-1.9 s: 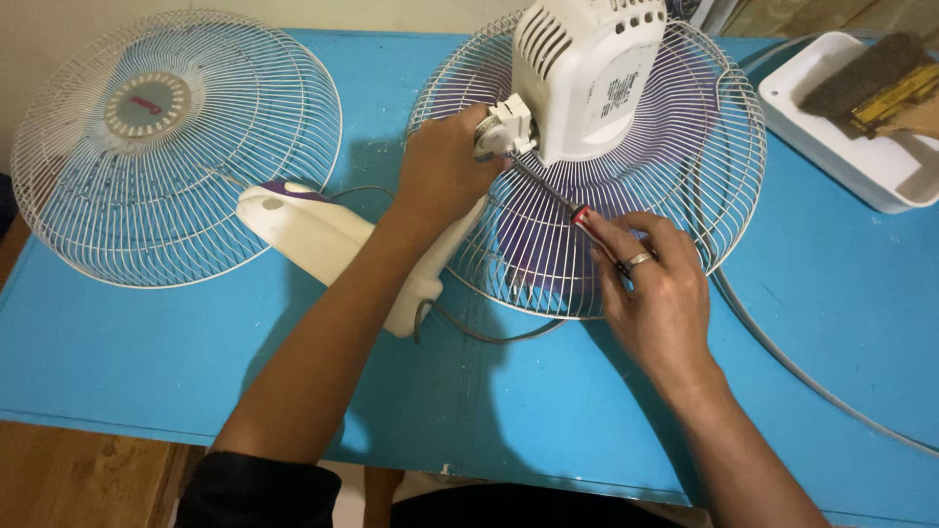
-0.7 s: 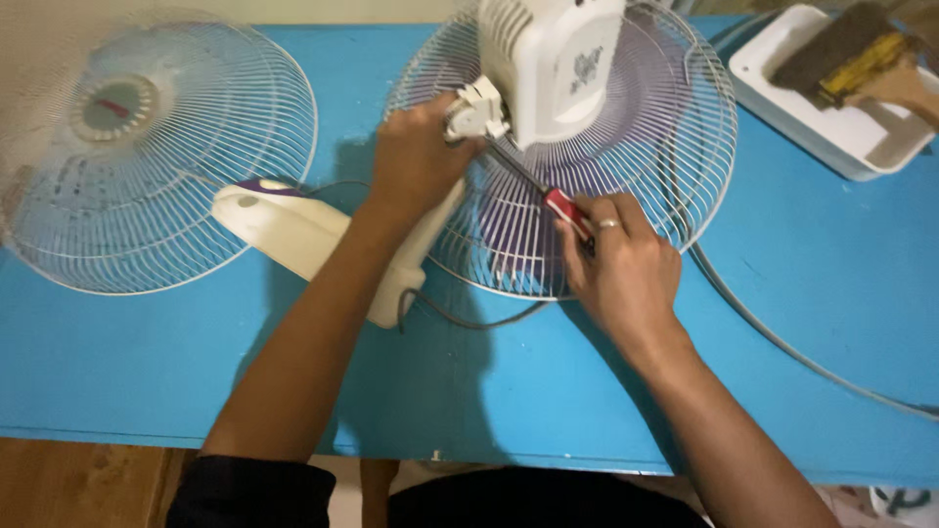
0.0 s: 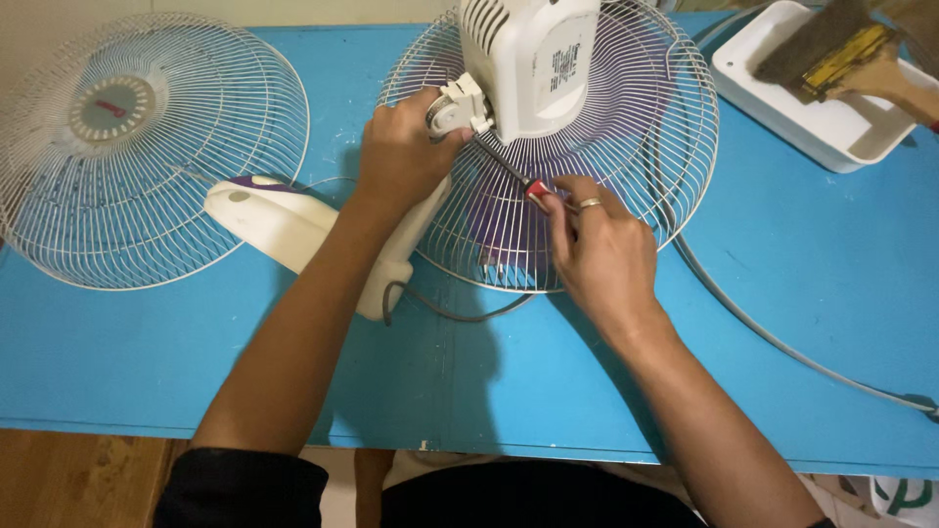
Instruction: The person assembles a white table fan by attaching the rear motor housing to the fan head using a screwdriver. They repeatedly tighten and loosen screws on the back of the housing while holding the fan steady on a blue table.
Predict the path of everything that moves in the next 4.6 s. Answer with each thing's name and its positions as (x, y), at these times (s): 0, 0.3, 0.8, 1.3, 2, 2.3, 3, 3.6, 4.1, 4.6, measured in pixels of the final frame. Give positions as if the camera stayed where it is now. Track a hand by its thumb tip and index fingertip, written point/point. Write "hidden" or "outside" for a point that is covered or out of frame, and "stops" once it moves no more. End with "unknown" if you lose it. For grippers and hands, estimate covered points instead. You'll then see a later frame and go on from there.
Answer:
screwdriver with red flag-pattern handle: (534, 188) (531, 183) (528, 182) (528, 179) (524, 176) (526, 180) (514, 188) (517, 187) (522, 183) (522, 179)
left hand: (473, 129)/(448, 111) (466, 123)/(448, 105) (462, 121)/(445, 94) (461, 121)/(443, 93) (458, 120)/(444, 102) stops
right hand: (546, 198)/(559, 183) (545, 209)/(557, 191) (539, 205)/(550, 183) (542, 204)/(553, 190) (535, 191)/(559, 193) (531, 201)/(560, 185) (525, 219)/(537, 180) (528, 212)/(539, 170) (537, 214)/(551, 172) (543, 222)/(560, 183)

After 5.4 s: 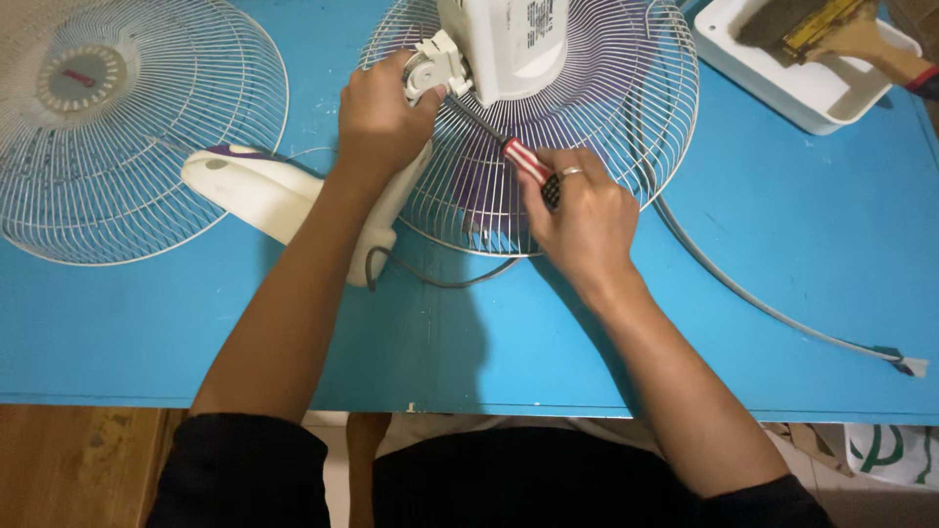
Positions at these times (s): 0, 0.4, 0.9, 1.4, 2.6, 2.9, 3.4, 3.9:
screwdriver with red flag-pattern handle: (508, 147) (503, 156) (500, 161) (507, 157) (506, 168) (506, 166) (504, 180) (418, 175)
white plastic fan base: (301, 205) (301, 205) (301, 205) (301, 205) (301, 205) (301, 205) (301, 205) (289, 225)
left hand: (439, 90)/(426, 73) (441, 93)/(426, 80) (444, 99)/(428, 83) (445, 100)/(429, 84) (449, 105)/(428, 74) (447, 106)/(426, 73) (399, 143)/(381, 126) (299, 215)/(212, 192)
right hand: (524, 174)/(539, 160) (520, 190)/(524, 162) (512, 192)/(542, 164) (538, 170)/(544, 148) (509, 197)/(532, 177) (512, 188)/(532, 179) (510, 207)/(532, 182) (437, 207)/(439, 169)

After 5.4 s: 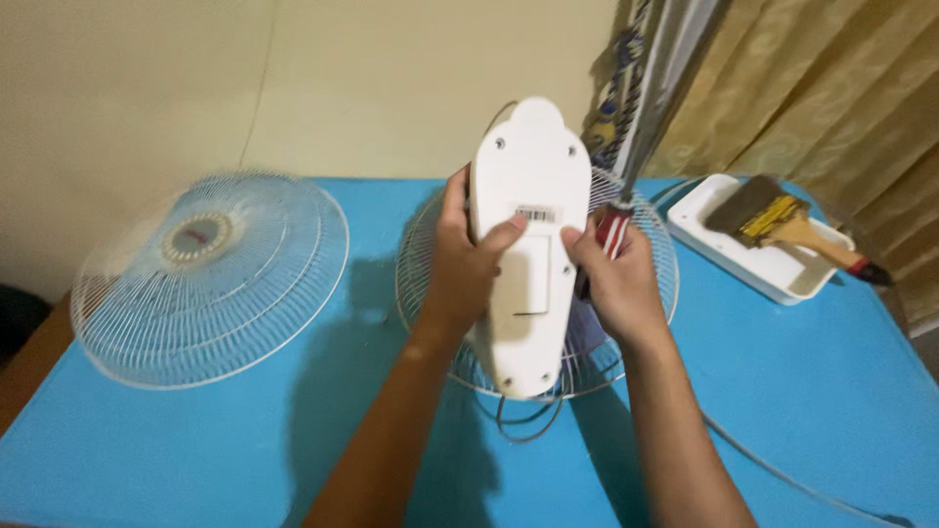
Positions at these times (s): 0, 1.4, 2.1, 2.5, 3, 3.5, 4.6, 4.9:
screwdriver with red flag-pattern handle: (621, 205) (631, 207) (629, 233) (628, 223) (641, 227) (628, 205) (623, 201) (625, 198)
white plastic fan base: (528, 249) (495, 237) (502, 243) stops
small metal screw: (500, 142) (500, 142) (519, 158) (522, 155) (529, 163) (522, 164) stops
left hand: (521, 219)/(489, 152) (508, 231)/(509, 146) (513, 238)/(520, 150) (522, 237)/(527, 152) (524, 234)/(529, 149) (516, 226)/(517, 147) (523, 226)/(527, 148) (524, 228)/(528, 148)
right hand: (568, 233)/(583, 251) (662, 226)/(682, 204) (663, 252)/(671, 227) (646, 257)/(664, 206) (705, 221)/(702, 208) (659, 214)/(681, 232) (629, 213)/(658, 204) (635, 219)/(668, 201)

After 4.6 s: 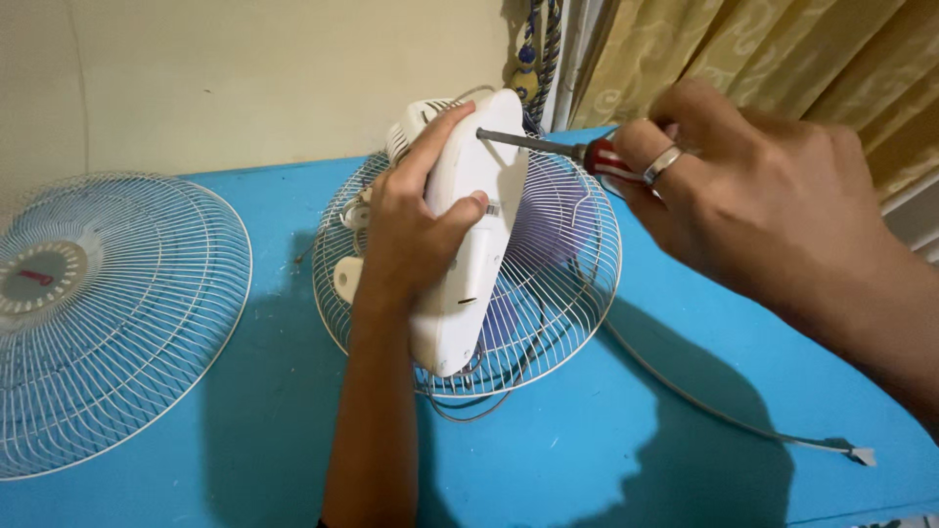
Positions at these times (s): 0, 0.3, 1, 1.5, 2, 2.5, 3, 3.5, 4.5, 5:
right hand: (609, 171)/(640, 155) (617, 176)/(651, 150) (642, 187)/(648, 147) (634, 202)/(652, 154) (649, 176)/(661, 162) (630, 178)/(661, 160) (629, 190)/(664, 168) (637, 183)/(672, 167) (617, 175)/(649, 161) (611, 194)/(651, 135)

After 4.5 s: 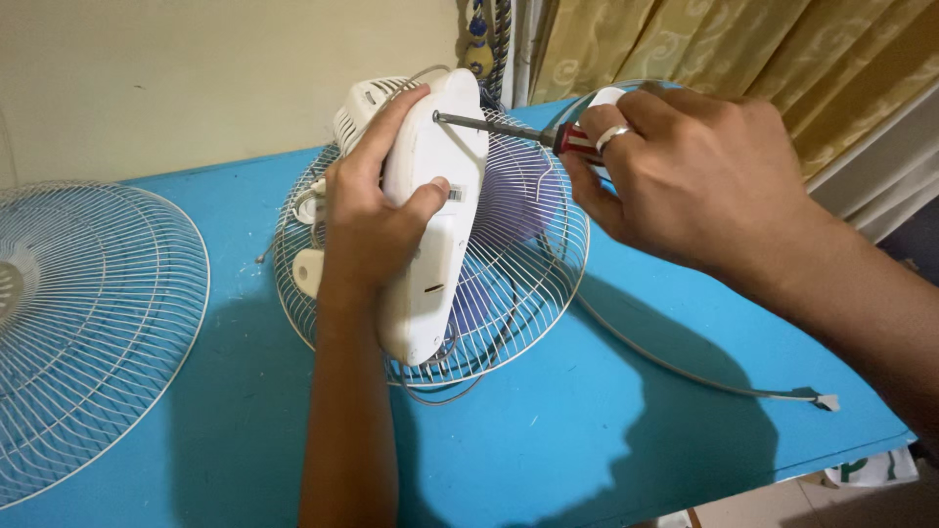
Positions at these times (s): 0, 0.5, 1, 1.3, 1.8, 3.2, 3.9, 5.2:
screwdriver with red flag-pattern handle: (558, 138) (564, 141) (570, 141) (563, 144) (565, 136) (518, 130) (493, 105) (472, 135)
left hand: (438, 188)/(425, 90) (443, 191)/(430, 90) (447, 192)/(434, 91) (447, 194)/(434, 92) (451, 196)/(439, 96) stops
right hand: (570, 150)/(601, 132) (565, 170)/(601, 105) (572, 158)/(610, 123) (572, 160)/(607, 131) (611, 128)/(597, 119) (487, 159)/(498, 132) (462, 130)/(473, 127) (468, 152)/(476, 131)

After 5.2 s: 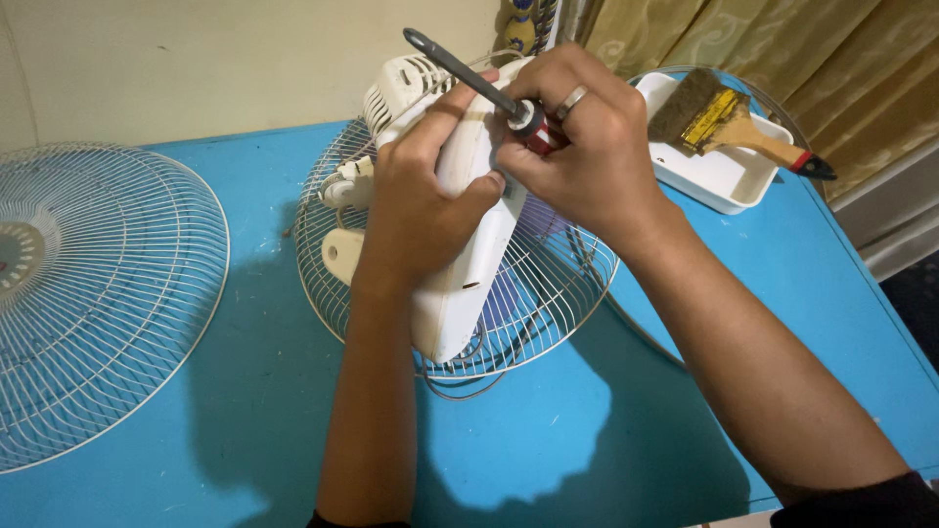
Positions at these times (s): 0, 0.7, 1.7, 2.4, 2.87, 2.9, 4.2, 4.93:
screwdriver with red flag-pattern handle: (516, 113) (563, 103) (705, 144) (712, 152) (641, 122) (633, 117) (502, 184) (543, 133)
white plastic fan base: (469, 214) (473, 210) (511, 241) (511, 238) (497, 227) (494, 226) (324, 221) (345, 218)
left hand: (494, 178)/(485, 71) (491, 176)/(488, 71) (550, 202)/(563, 117) (548, 200)/(561, 115) (534, 183)/(535, 91) (529, 182)/(528, 87) (309, 138)/(234, 51) (336, 136)/(267, 47)
right hand: (509, 131)/(522, 109) (523, 119)/(524, 109) (685, 158)/(682, 160) (693, 159)/(695, 157) (611, 136)/(607, 134) (602, 135)/(597, 133) (519, 210)/(508, 161) (557, 161)/(565, 89)

